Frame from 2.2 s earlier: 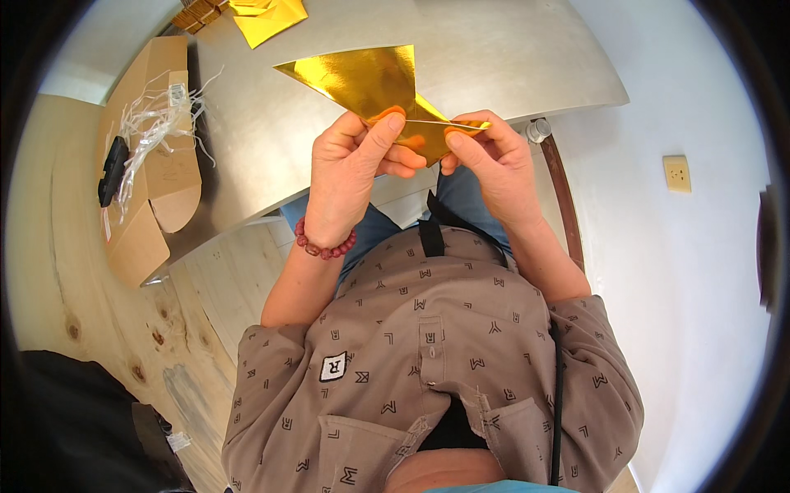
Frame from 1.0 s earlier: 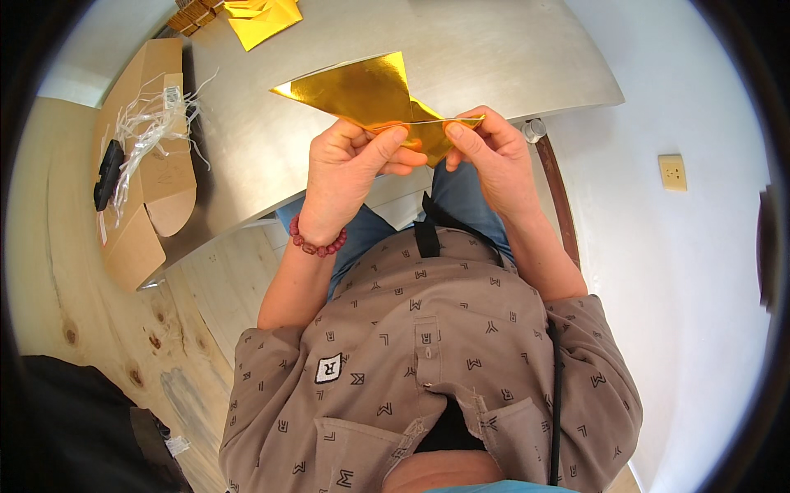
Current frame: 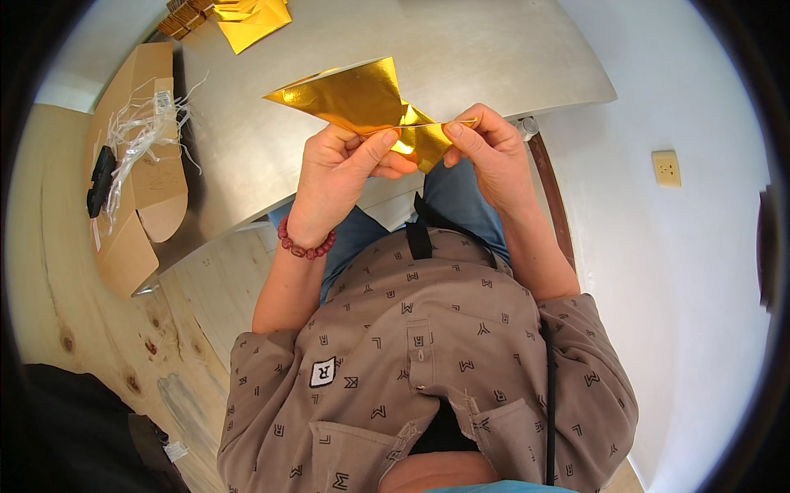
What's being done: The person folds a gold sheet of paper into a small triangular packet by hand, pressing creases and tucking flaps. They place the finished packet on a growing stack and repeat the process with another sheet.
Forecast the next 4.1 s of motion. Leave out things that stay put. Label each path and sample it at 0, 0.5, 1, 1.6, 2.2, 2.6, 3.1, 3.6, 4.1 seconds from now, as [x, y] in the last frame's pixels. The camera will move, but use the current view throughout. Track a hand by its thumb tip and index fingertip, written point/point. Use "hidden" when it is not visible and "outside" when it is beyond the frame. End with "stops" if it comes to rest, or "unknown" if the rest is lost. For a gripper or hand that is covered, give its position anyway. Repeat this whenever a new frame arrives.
left hand: [388, 134]/[398, 126] [390, 135]/[399, 125] [387, 134]/[396, 125] [386, 134]/[395, 126] [382, 129]/[391, 126] [384, 127]/[393, 124] [378, 120]/[385, 123] [375, 118]/[383, 123] [372, 114]/[378, 120]
right hand: [448, 126]/[449, 135] [457, 120]/[459, 139] [461, 128]/[456, 129] [469, 127]/[461, 131] [442, 137]/[441, 143] [444, 131]/[441, 137] [440, 133]/[428, 138] [432, 145]/[419, 148] [420, 151]/[409, 150]

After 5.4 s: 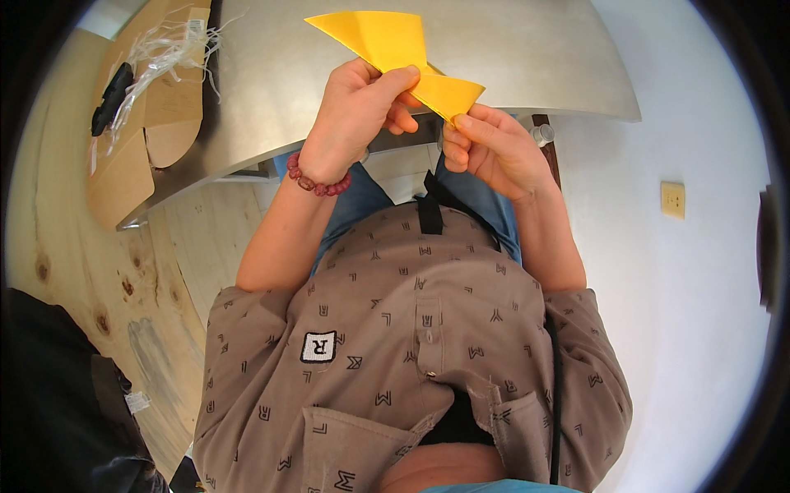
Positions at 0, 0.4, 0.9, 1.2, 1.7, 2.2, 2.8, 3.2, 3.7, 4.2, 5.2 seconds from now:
partly folded gold foil paper: [406, 57] [402, 50] [421, 58] [431, 56] [428, 47] [470, 67] [446, 117] [429, 126] [425, 141] [423, 153] [421, 153]
left hand: [413, 64]/[417, 78] [405, 54]/[410, 68] [423, 80]/[420, 85] [419, 74]/[418, 85] [398, 54]/[414, 71] [420, 99]/[424, 77] [415, 122]/[408, 102] [407, 114]/[391, 113] [407, 119]/[394, 115] [406, 113]/[388, 128] [389, 104]/[397, 109]
right hand: [464, 113]/[450, 125] [473, 105]/[453, 123] [472, 111]/[479, 88] [440, 115]/[455, 103] [456, 103]/[469, 109] [502, 94]/[505, 84] [463, 113]/[458, 92] [439, 116]/[437, 93] [431, 124]/[434, 110] [435, 130]/[434, 122] [426, 127]/[431, 127]

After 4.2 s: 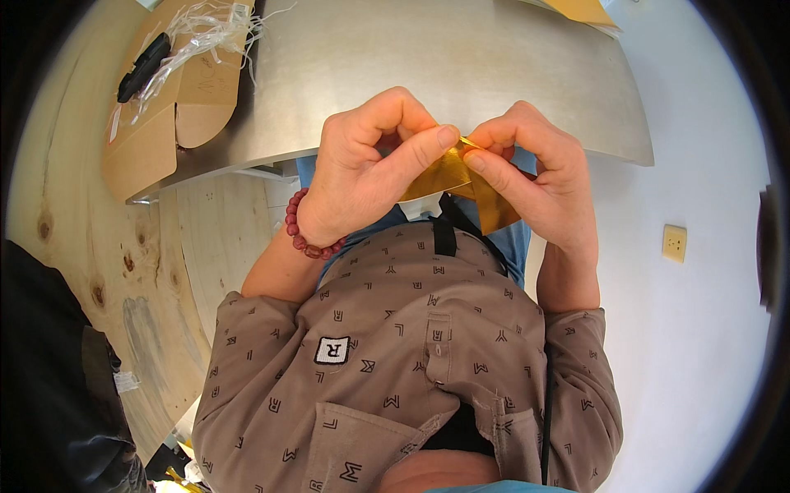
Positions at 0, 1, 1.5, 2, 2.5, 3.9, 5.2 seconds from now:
partly folded gold foil paper: [459, 176] [455, 176] [456, 154] [456, 108] [438, 92] [451, 119] [454, 91]
left hand: [451, 136]/[429, 148] [434, 124]/[439, 130] [433, 111]/[430, 121] [412, 62]/[400, 76] [411, 81]/[420, 117] [451, 124]/[456, 130] [443, 134]/[436, 130]
right hand: [472, 156]/[473, 148] [463, 152]/[467, 152] [475, 143]/[476, 144] [484, 112]/[490, 116] [487, 102]/[488, 83] [469, 134]/[463, 135] [481, 139]/[476, 128]

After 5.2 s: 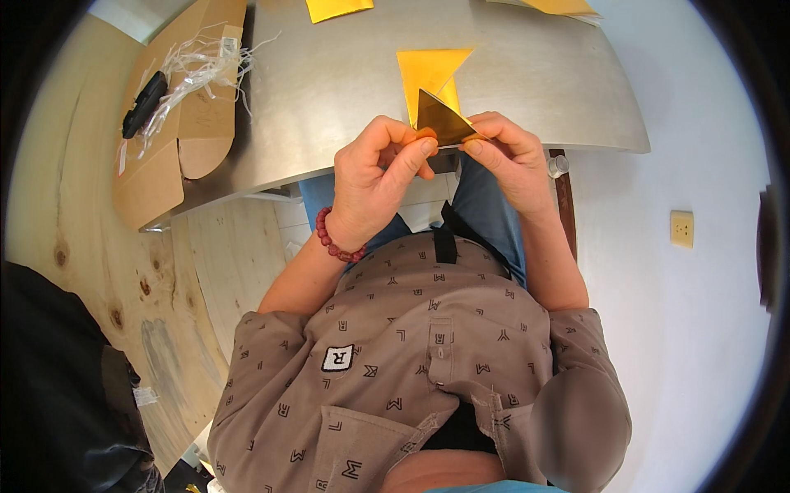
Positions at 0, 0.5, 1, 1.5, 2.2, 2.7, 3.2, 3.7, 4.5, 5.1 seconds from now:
partly folded gold foil paper: [434, 104] [432, 114] [426, 126] [426, 125] [430, 125] [432, 124] [433, 124] [429, 124] [432, 121] [437, 125]
left hand: [428, 147]/[421, 143] [427, 150]/[416, 140] [434, 152]/[437, 131] [426, 136]/[427, 125] [423, 132]/[428, 118] [428, 134]/[429, 118] [431, 134]/[432, 118] [425, 134]/[429, 121] [427, 129]/[431, 119] [425, 123]/[434, 116]
right hand: [467, 148]/[461, 136] [466, 144]/[459, 127] [464, 147]/[458, 133] [463, 150]/[456, 135] [470, 139]/[464, 134] [475, 134]/[468, 134] [475, 133]/[470, 133] [486, 127]/[477, 129] [478, 134]/[473, 140] [476, 144]/[467, 142]

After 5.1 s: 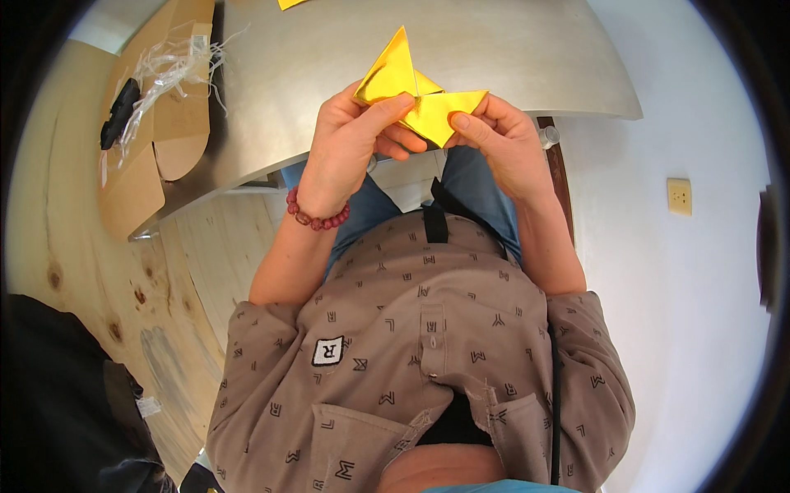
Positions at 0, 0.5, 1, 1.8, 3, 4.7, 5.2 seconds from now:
partly folded gold foil paper: [416, 97] [420, 97] [421, 91] [428, 93] [370, 69] [383, 73] [379, 74]
left hand: [403, 96]/[412, 89] [407, 94]/[415, 91] [411, 89]/[417, 88] [416, 88]/[417, 93] [357, 65]/[364, 82] [372, 72]/[379, 79] [367, 74]/[375, 86]
right hand: [459, 114]/[449, 113] [456, 121]/[442, 107] [457, 121]/[440, 110] [463, 131]/[444, 119] [699, 442]/[697, 435] unknown

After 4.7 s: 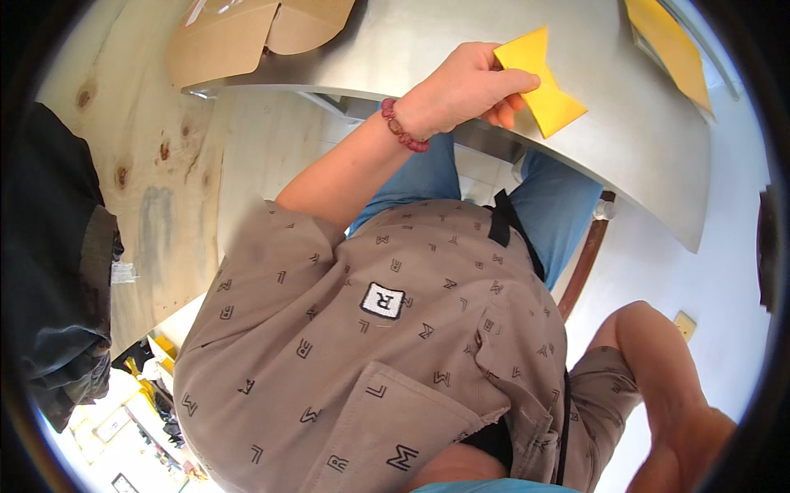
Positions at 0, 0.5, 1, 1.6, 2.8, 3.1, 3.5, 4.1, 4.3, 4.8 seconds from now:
partly folded gold foil paper: [541, 85] [536, 84] [546, 43] [541, 13] [536, 20] [535, 22] [535, 21] [538, 26] [532, 25] [537, 34]
left hand: [534, 78]/[531, 86] [529, 77]/[525, 89] [532, 45]/[535, 47] [536, 18]/[535, 19] outside/[511, 10] unknown

